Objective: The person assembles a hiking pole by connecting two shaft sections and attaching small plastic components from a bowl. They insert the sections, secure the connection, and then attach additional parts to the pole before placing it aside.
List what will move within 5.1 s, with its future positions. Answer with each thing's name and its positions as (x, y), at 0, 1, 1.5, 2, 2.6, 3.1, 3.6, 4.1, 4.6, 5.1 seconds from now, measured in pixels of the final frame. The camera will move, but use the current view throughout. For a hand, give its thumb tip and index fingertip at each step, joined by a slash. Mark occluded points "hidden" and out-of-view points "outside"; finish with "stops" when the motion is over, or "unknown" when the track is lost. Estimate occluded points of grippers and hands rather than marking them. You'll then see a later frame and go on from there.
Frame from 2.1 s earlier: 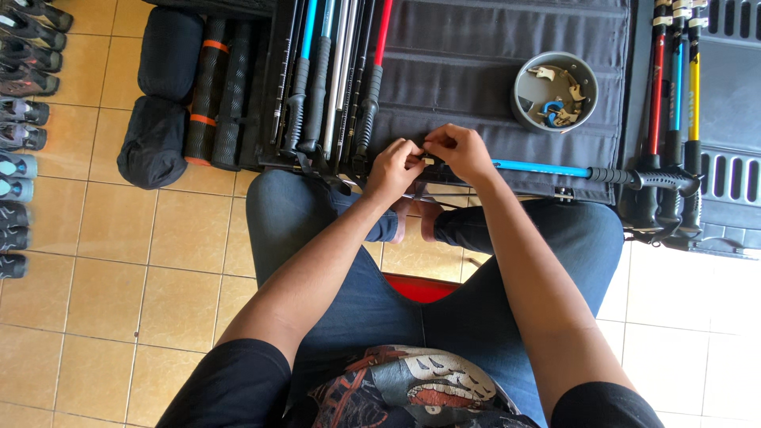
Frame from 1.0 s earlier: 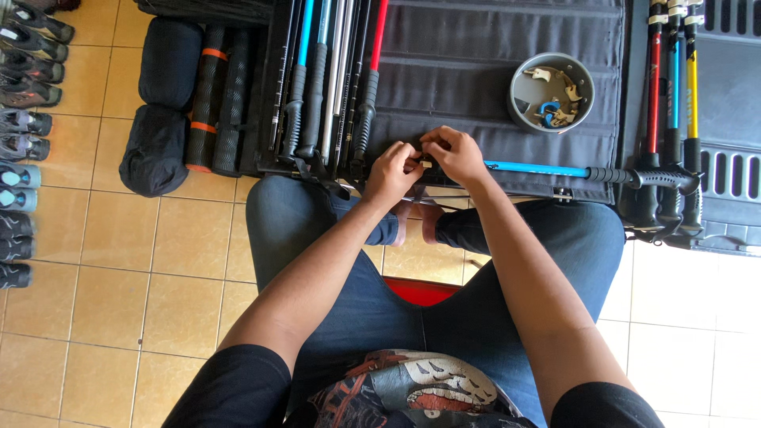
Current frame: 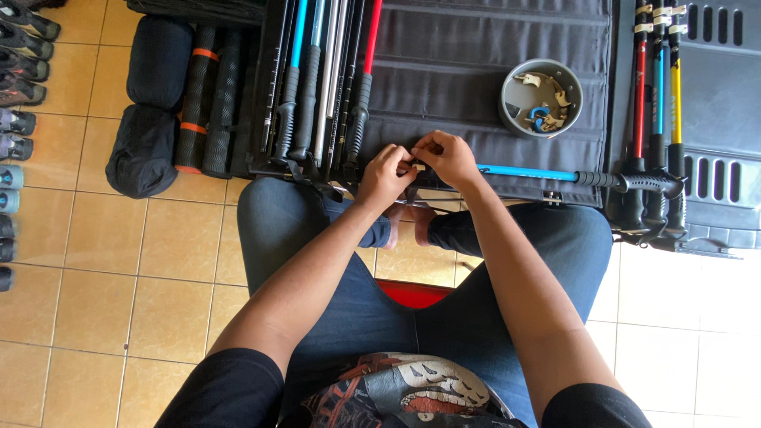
right hand: (411, 154)/(413, 149) (411, 154)/(411, 148) (414, 155)/(414, 149) (415, 153)/(413, 148) (412, 155)/(411, 148) (412, 157)/(413, 149) (414, 156)/(414, 151) (422, 151)/(419, 146) (424, 173)/(426, 159) (423, 172)/(424, 158)

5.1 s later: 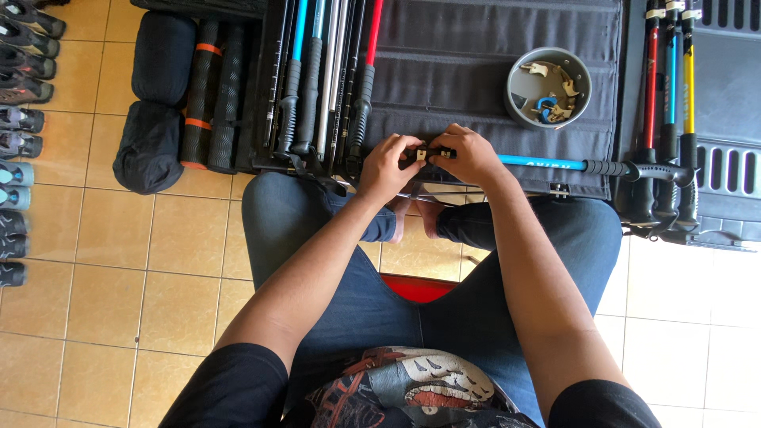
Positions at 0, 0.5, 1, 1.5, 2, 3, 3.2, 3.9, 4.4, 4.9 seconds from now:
left hand: (428, 166)/(425, 143) (423, 163)/(426, 146) (426, 163)/(422, 157) (426, 162)/(420, 159) (424, 163)/(420, 158) (421, 164)/(420, 158) (420, 167)/(419, 160) (420, 167)/(420, 160) (415, 159)/(420, 154) (432, 162)/(427, 142)
right hand: (426, 165)/(428, 151) (426, 145)/(423, 141) (420, 147)/(422, 145) (416, 144)/(415, 143) (416, 144)/(418, 143) (418, 145)/(419, 145) (416, 150)/(423, 149) (416, 151)/(425, 151) (432, 171)/(431, 151) (428, 165)/(430, 152)

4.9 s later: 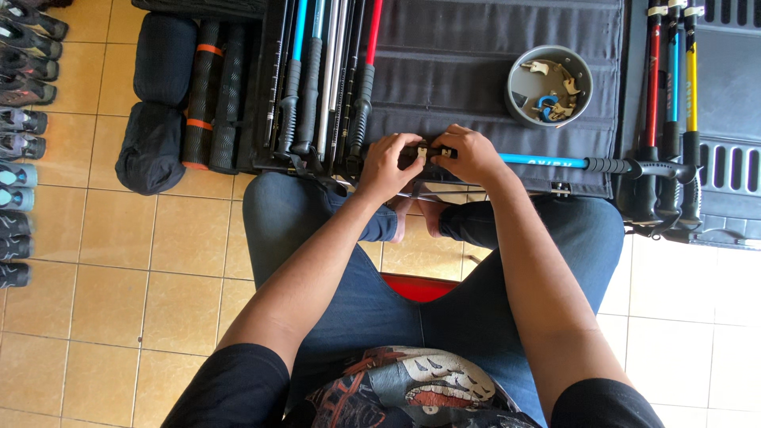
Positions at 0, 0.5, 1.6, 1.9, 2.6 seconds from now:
right hand: (428, 163)/(431, 150) (430, 159)/(430, 149) (461, 172)/(461, 156) (460, 163)/(463, 152) (456, 161)/(468, 150)

